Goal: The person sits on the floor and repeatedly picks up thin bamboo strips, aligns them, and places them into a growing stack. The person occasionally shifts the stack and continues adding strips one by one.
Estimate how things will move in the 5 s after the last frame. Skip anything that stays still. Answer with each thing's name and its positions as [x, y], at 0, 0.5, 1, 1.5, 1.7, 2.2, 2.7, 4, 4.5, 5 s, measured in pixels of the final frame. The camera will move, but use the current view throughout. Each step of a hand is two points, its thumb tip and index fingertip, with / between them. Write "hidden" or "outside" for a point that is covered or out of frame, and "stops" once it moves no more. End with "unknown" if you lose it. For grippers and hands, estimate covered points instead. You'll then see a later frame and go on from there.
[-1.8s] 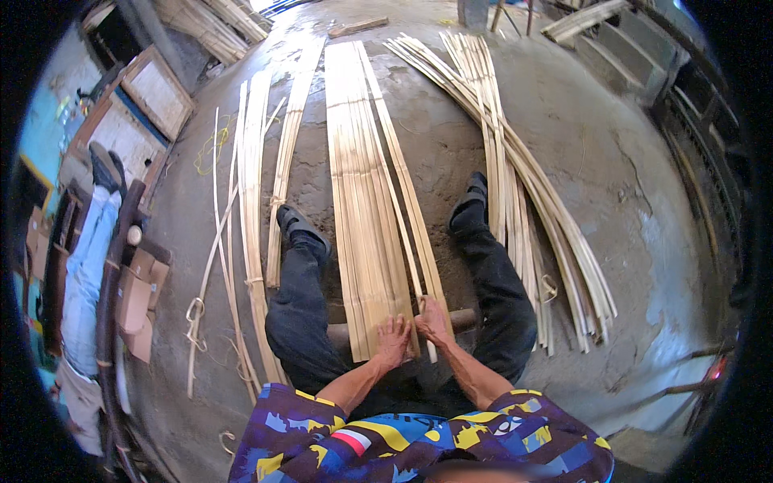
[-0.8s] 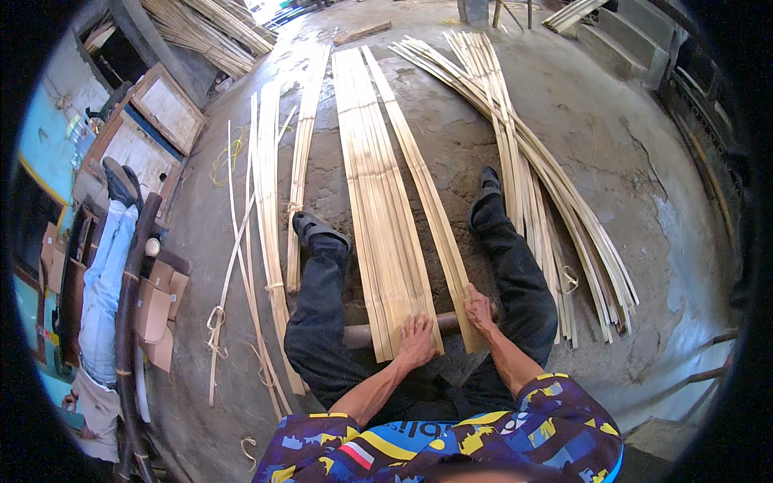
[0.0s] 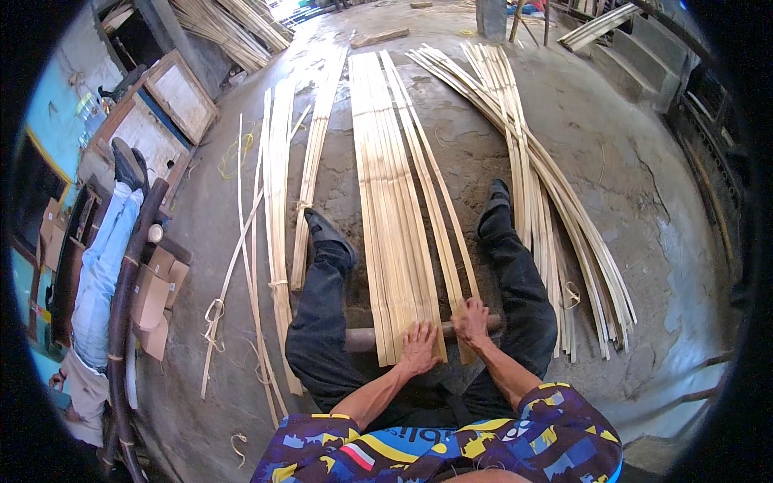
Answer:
thin bamboo strip: [432, 208] [427, 209] [428, 205] [428, 205] [428, 205] [425, 203] [426, 205] [383, 207] hidden hidden
left hand: [441, 359]/[435, 327] [440, 359]/[437, 326] [440, 358]/[434, 326] [444, 362]/[440, 323] [445, 361]/[440, 322] [444, 360]/[439, 324] [443, 360]/[439, 323] [389, 337]/[384, 328] [384, 339]/[379, 327] [434, 353]/[431, 329]
right hand: [458, 318]/[465, 301] [449, 320]/[450, 301] [461, 317]/[464, 303] [466, 282]/[467, 276] [458, 287]/[459, 282] [450, 284]/[451, 278] [452, 297]/[450, 297] [403, 284]/[407, 280] [453, 292]/[451, 290] [442, 306]/[449, 287]

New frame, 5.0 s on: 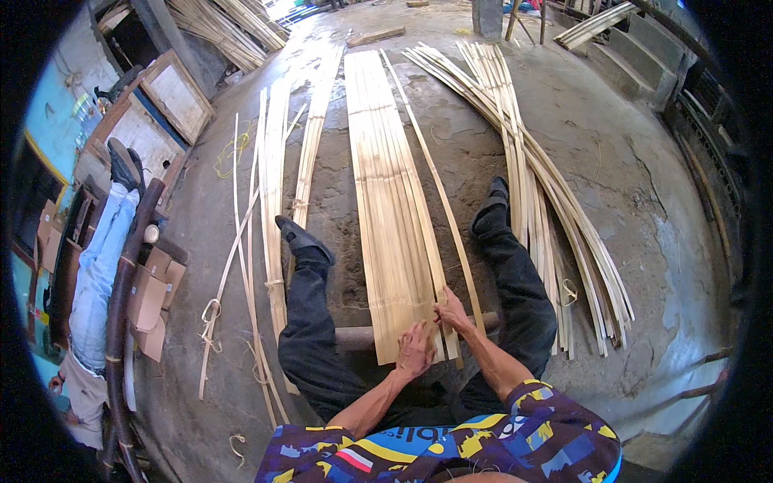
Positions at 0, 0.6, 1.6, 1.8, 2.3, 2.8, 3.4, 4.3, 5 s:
thin bamboo strip: [420, 208] [435, 199] [426, 207] [427, 206] [427, 206] [423, 205] [420, 209] [420, 212] hidden
left hand: [431, 351]/[427, 327] [442, 360]/[438, 331] [454, 356]/[449, 326] [458, 356]/[453, 325] [459, 355]/[454, 327] [457, 356]/[451, 324] [445, 356]/[442, 326] [451, 355]/[445, 328] [453, 355]/[448, 324]
right hand: [438, 305]/[445, 285] [453, 288]/[460, 274] [454, 308]/[459, 293] [476, 297]/[484, 282] [461, 280]/[465, 268] [441, 297]/[448, 285] [441, 303]/[443, 293] [450, 302]/[458, 296] [446, 297]/[454, 290]

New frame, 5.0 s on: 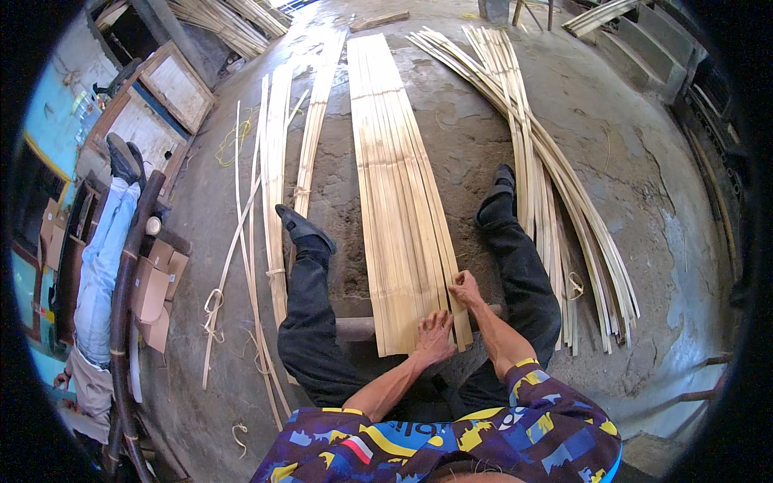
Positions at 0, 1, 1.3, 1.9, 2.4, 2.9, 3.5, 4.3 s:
right hand: [449, 287]/[458, 280] [449, 278]/[454, 271] [450, 278]/[456, 267] [450, 290]/[454, 274] [460, 296]/[459, 282] [458, 295]/[459, 280] [448, 298]/[452, 283] [461, 300]/[469, 282]

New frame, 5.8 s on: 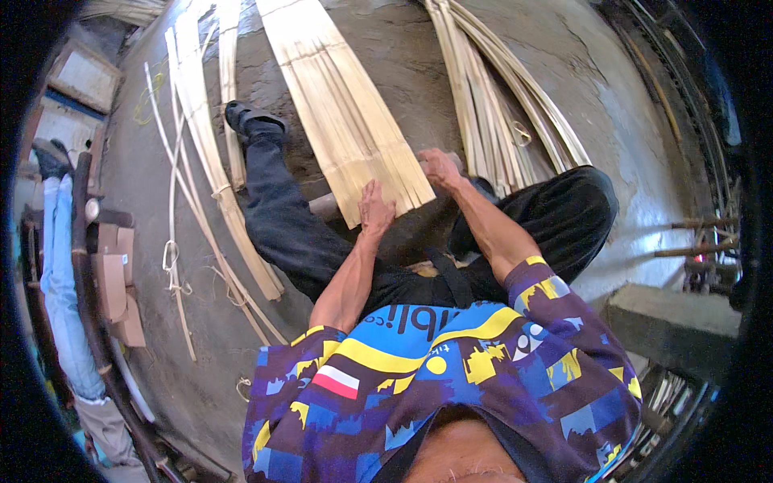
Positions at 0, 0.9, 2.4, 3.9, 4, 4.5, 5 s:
flat stack of bamboo strips: [338, 103] [331, 77] [315, 55] stops
thin bamboo strip: hidden [384, 88] [532, 37] hidden hidden hidden hidden
thin bamboo strip: hidden hidden hidden outside [468, 4] [461, 48] [469, 54]
thin bamboo strip: hidden hidden hidden hidden hidden [350, 41] [497, 2]
left hand: [393, 202]/[378, 182] [409, 202]/[388, 171] [415, 207]/[395, 178] [423, 190]/[399, 162] [418, 198]/[393, 169] [418, 198]/[393, 171] [422, 159]/[393, 129]
right hand: [427, 163]/[421, 155] [417, 174]/[419, 164] [581, 105]/[582, 105] [484, 69]/[484, 79] [484, 77]/[484, 87] [465, 101]/[472, 102] [524, 58]/[524, 56]

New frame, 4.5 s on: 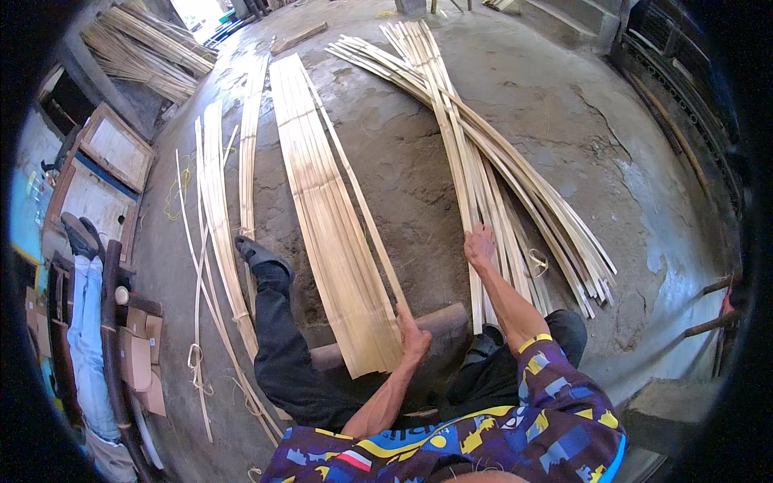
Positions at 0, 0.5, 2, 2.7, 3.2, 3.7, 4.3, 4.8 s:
thin bamboo strip: [356, 187] [481, 125] hidden hidden hidden hidden hidden hidden
thin bamboo strip: hidden hidden hidden [387, 176] [506, 148] hidden hidden hidden
thin bamboo strip: hidden hidden hidden hidden hidden [351, 190] [460, 160] [450, 177]
left hand: [426, 327]/[403, 306] [427, 295]/[399, 271] [389, 316]/[373, 295] [434, 281]/[428, 259] [388, 298]/[364, 276] [393, 272]/[371, 251] [396, 311]/[373, 290] [377, 308]/[372, 285]
right hand: [464, 231]/[471, 231] [512, 179]/[513, 176] [481, 225]/[482, 228] [475, 224]/[481, 214] [545, 198]/[544, 185] [523, 215]/[528, 203] [467, 212]/[463, 218] [455, 235]/[462, 228]

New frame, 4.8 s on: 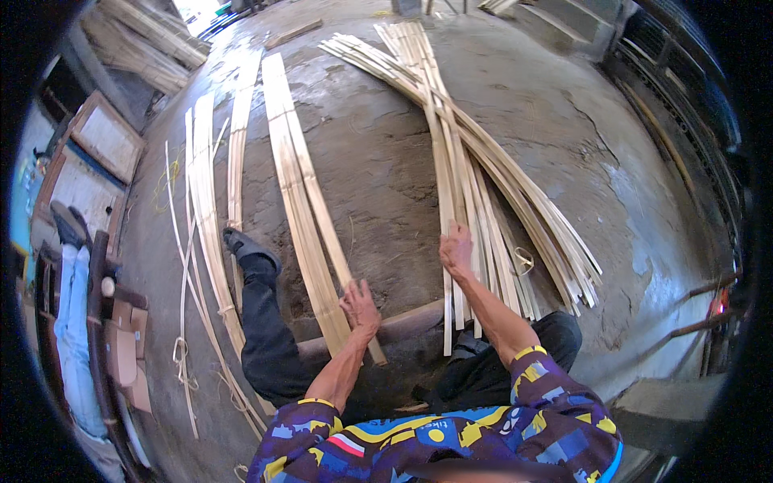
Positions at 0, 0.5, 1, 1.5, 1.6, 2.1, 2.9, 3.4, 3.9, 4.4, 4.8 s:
thin bamboo strip: [442, 175] [357, 196] [509, 164] hidden hidden hidden hidden hidden hidden hidden hidden
thin bamboo strip: [318, 203] [338, 211] [312, 199] [402, 131] [415, 134] [452, 165] hidden hidden hidden hidden hidden
thin bamboo strip: hidden hidden hidden hidden hidden hidden [331, 199] [487, 113] [522, 159] [518, 179] hidden
thin bamboo strip: hidden hidden hidden hidden hidden hidden [338, 216] [317, 214] [322, 208] [315, 195] [407, 167]
left hand: [368, 305]/[363, 282] [386, 297]/[368, 289] [339, 257]/[348, 269] [428, 212]/[432, 222] [443, 221]/[446, 229] [358, 318]/[338, 297] [383, 291]/[365, 285] [353, 299]/[357, 300] [350, 287]/[353, 291] [335, 255]/[342, 256] [431, 264]/[434, 268]
right hand: [446, 233]/[453, 226] [387, 248]/[388, 256] [551, 216]/[555, 221] [506, 214]/[501, 205] [482, 207]/[474, 198] [461, 227]/[459, 230] [369, 272]/[370, 271] [520, 161]/[523, 164] [557, 223]/[561, 220] [558, 243]/[565, 238] [432, 197]/[417, 194]

